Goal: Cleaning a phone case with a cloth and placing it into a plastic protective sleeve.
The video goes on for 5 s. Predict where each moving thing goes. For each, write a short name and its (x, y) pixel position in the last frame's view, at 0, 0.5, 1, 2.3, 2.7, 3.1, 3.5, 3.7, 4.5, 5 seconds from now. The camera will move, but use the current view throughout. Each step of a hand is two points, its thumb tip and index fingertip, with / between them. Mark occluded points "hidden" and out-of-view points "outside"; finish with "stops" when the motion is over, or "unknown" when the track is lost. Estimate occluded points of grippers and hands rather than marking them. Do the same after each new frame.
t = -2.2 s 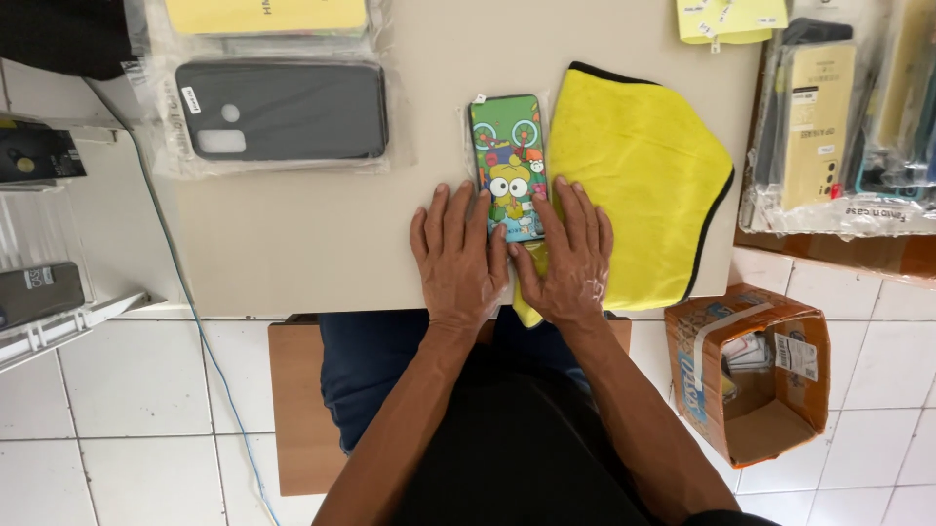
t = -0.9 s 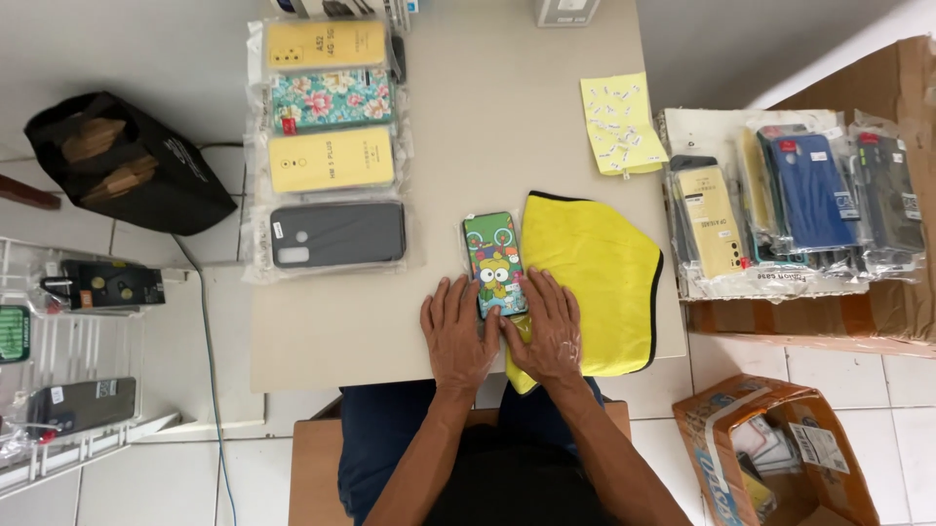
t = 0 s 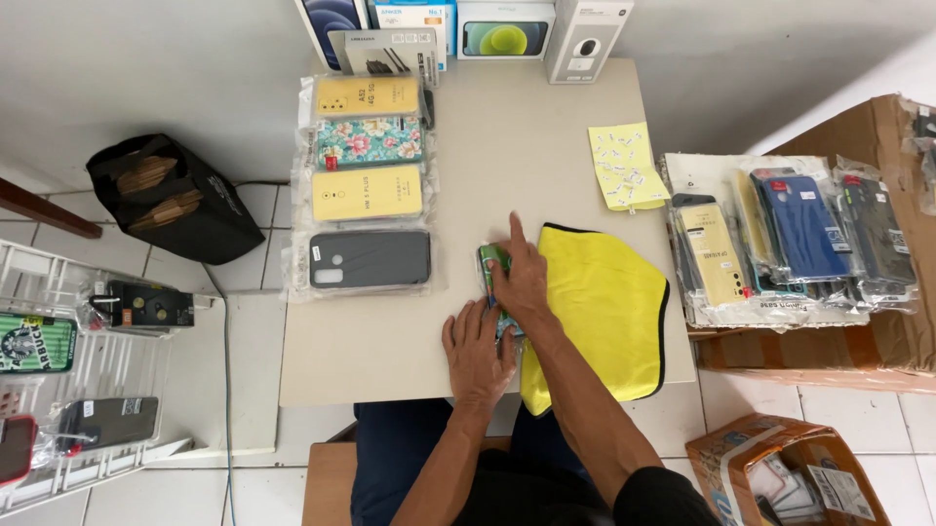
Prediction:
green cartoon frog phone case: (494, 285) (514, 289) (533, 284) (535, 293) (531, 294) (505, 285) (504, 283) (508, 285) (532, 284) (539, 290)
clear plastic sleeve: (494, 288) (514, 294) (531, 288) (526, 285) (521, 287) (494, 278) (491, 277) (494, 279) (517, 276) (526, 280)
left hand: (511, 327)/(499, 307) (511, 326)/(499, 305) (503, 325)/(485, 299) (498, 322)/(446, 293) (512, 292)/(468, 267) (487, 278)/(447, 259) (486, 281)/(456, 265) (489, 281)/(460, 265) (521, 292)/(499, 277) (526, 302)/(512, 282)
right hand: (495, 261)/(514, 216) (507, 272)/(506, 238) (547, 263)/(546, 248) (567, 313)/(560, 307) (598, 317)/(561, 307) (547, 325)/(553, 317) (554, 331)/(562, 308) (563, 334)/(566, 309) (554, 330)/(552, 316) (554, 328)/(563, 342)

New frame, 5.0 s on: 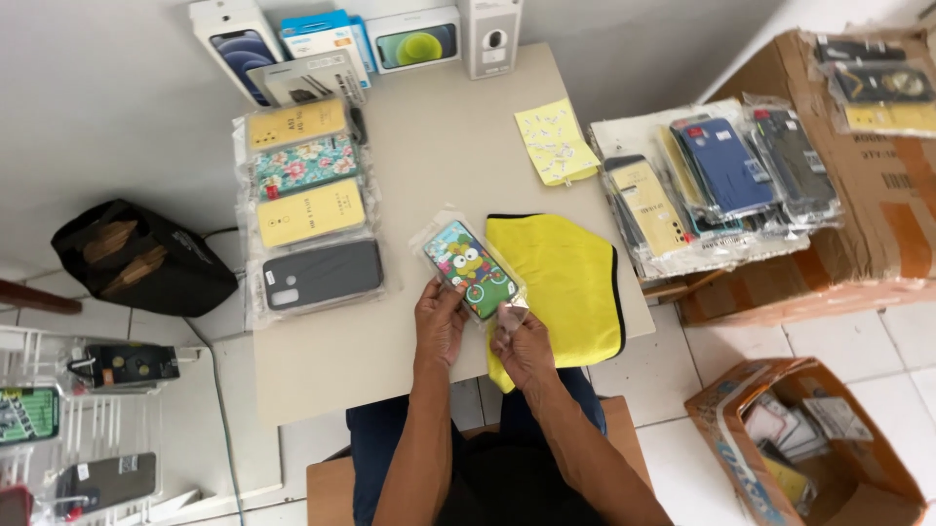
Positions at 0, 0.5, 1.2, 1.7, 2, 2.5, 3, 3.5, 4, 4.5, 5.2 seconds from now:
green cartoon frog phone case: (469, 270) (476, 285) (508, 333) (538, 367) (514, 317) (469, 270) stops
clear plastic sleeve: (467, 266) (474, 280) (460, 280) (457, 220) (460, 223) (441, 214) stops
left hand: (466, 285)/(452, 270) (433, 265)/(444, 265) (419, 260)/(439, 255) (423, 181)/(436, 206) (421, 180)/(404, 178) (465, 294)/(452, 272) (474, 302)/(460, 280) (471, 304)/(456, 278) (471, 309)/(458, 279) (471, 308)/(456, 277) (453, 295)/(446, 281)
right hand: (498, 305)/(508, 317) (497, 319)/(506, 333) (531, 356)/(533, 349) (563, 392)/(569, 387) (538, 344)/(542, 333) (479, 305)/(479, 293) (494, 306)/(502, 281) (468, 260)/(459, 253) (467, 264)/(461, 261) (460, 265)/(451, 263) (462, 274)/(450, 278)

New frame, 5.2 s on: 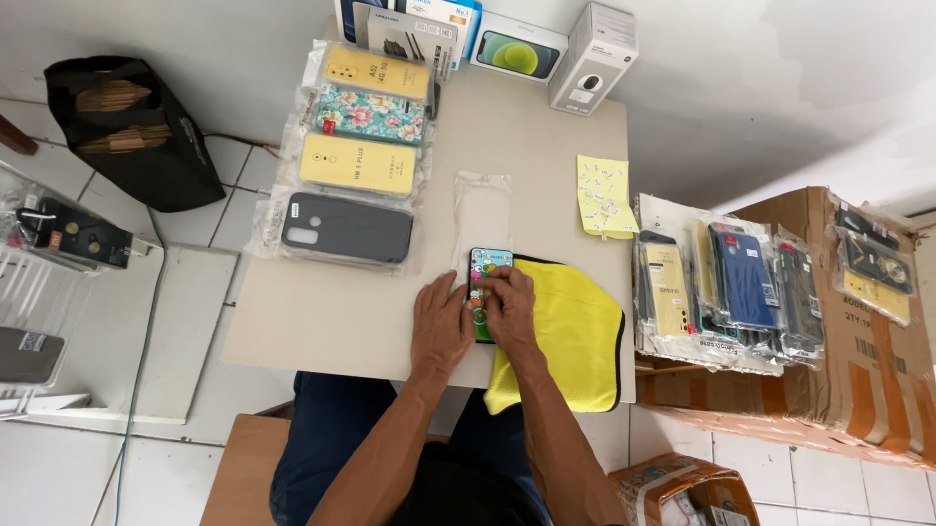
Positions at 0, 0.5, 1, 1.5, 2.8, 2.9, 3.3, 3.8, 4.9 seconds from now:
left hand: (469, 304)/(466, 287) (472, 303)/(467, 285) (473, 302)/(467, 285) (470, 299)/(466, 297) (483, 314)/(467, 277) (483, 313)/(468, 276) (487, 309)/(472, 273) (495, 310)/(478, 269) (493, 327)/(473, 278)
right hand: (487, 287)/(474, 286) (476, 293)/(477, 283) (480, 297)/(480, 298) (485, 299)/(481, 292) (634, 214)/(631, 215) (634, 203)/(632, 203) (618, 196)/(611, 200) (626, 192)/(629, 177) (514, 315)/(535, 301)

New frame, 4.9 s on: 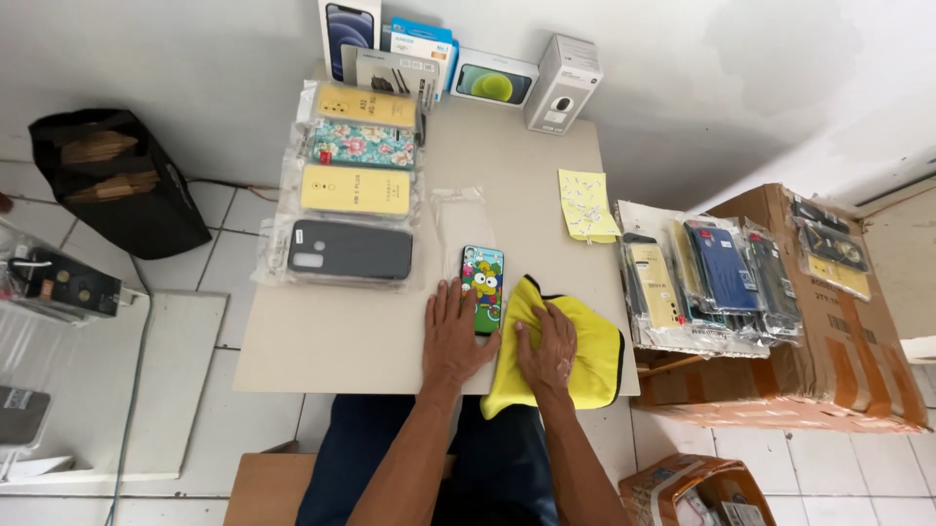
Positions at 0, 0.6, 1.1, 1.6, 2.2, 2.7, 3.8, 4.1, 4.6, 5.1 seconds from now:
yellow cloth with black trim: (560, 348) (561, 350) (561, 350) (561, 350) (561, 350) (561, 350) (552, 352) (540, 339) (543, 348) (535, 335)
left hand: (498, 335)/(474, 290) (501, 335)/(476, 290) (504, 333)/(477, 290) (503, 337)/(478, 295) (505, 335)/(482, 294) (505, 336)/(481, 293) (495, 340)/(481, 302) (489, 340)/(476, 297) (482, 337)/(476, 306) (479, 336)/(473, 299)
right hand: (517, 323)/(534, 308) (508, 318)/(537, 296) (508, 316)/(534, 296) (510, 319)/(533, 298) (512, 317)/(534, 298) (512, 317)/(533, 300) (518, 297)/(520, 290) (477, 290)/(482, 273) (482, 313)/(478, 305) (476, 273)/(476, 262)

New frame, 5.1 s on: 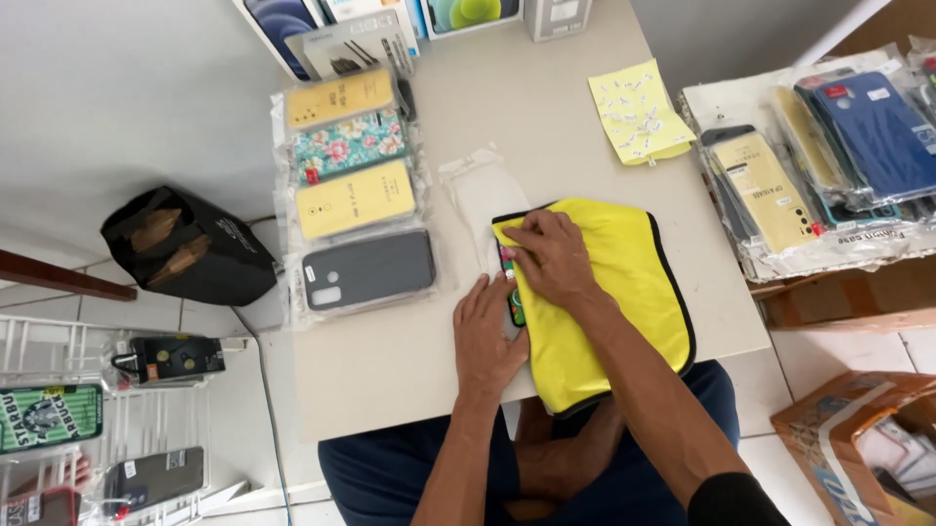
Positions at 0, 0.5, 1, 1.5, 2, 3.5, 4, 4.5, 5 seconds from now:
green cartoon frog phone case: (510, 275) (510, 275) (510, 275) (510, 275) (510, 275) (510, 275) (510, 275) (530, 266) (640, 265)
yellow cloth with black trim: (603, 300) (607, 314) (611, 331) (609, 335) (599, 317) (662, 336) (685, 325) stops
left hand: (531, 322)/(512, 280) (527, 319)/(490, 264) (531, 326)/(515, 280) (528, 325)/(515, 282) (530, 321)/(517, 279) (548, 323)/(513, 279) (548, 322)/(514, 277) (542, 324)/(512, 276) (548, 318)/(517, 286)
right hand: (508, 248)/(505, 234) (510, 295)/(508, 288) (525, 319)/(536, 332) (518, 317)/(518, 302) (517, 253)/(512, 245) (586, 332)/(575, 323) (544, 286)/(565, 278) (526, 295)/(568, 251) (639, 283)/(627, 281)

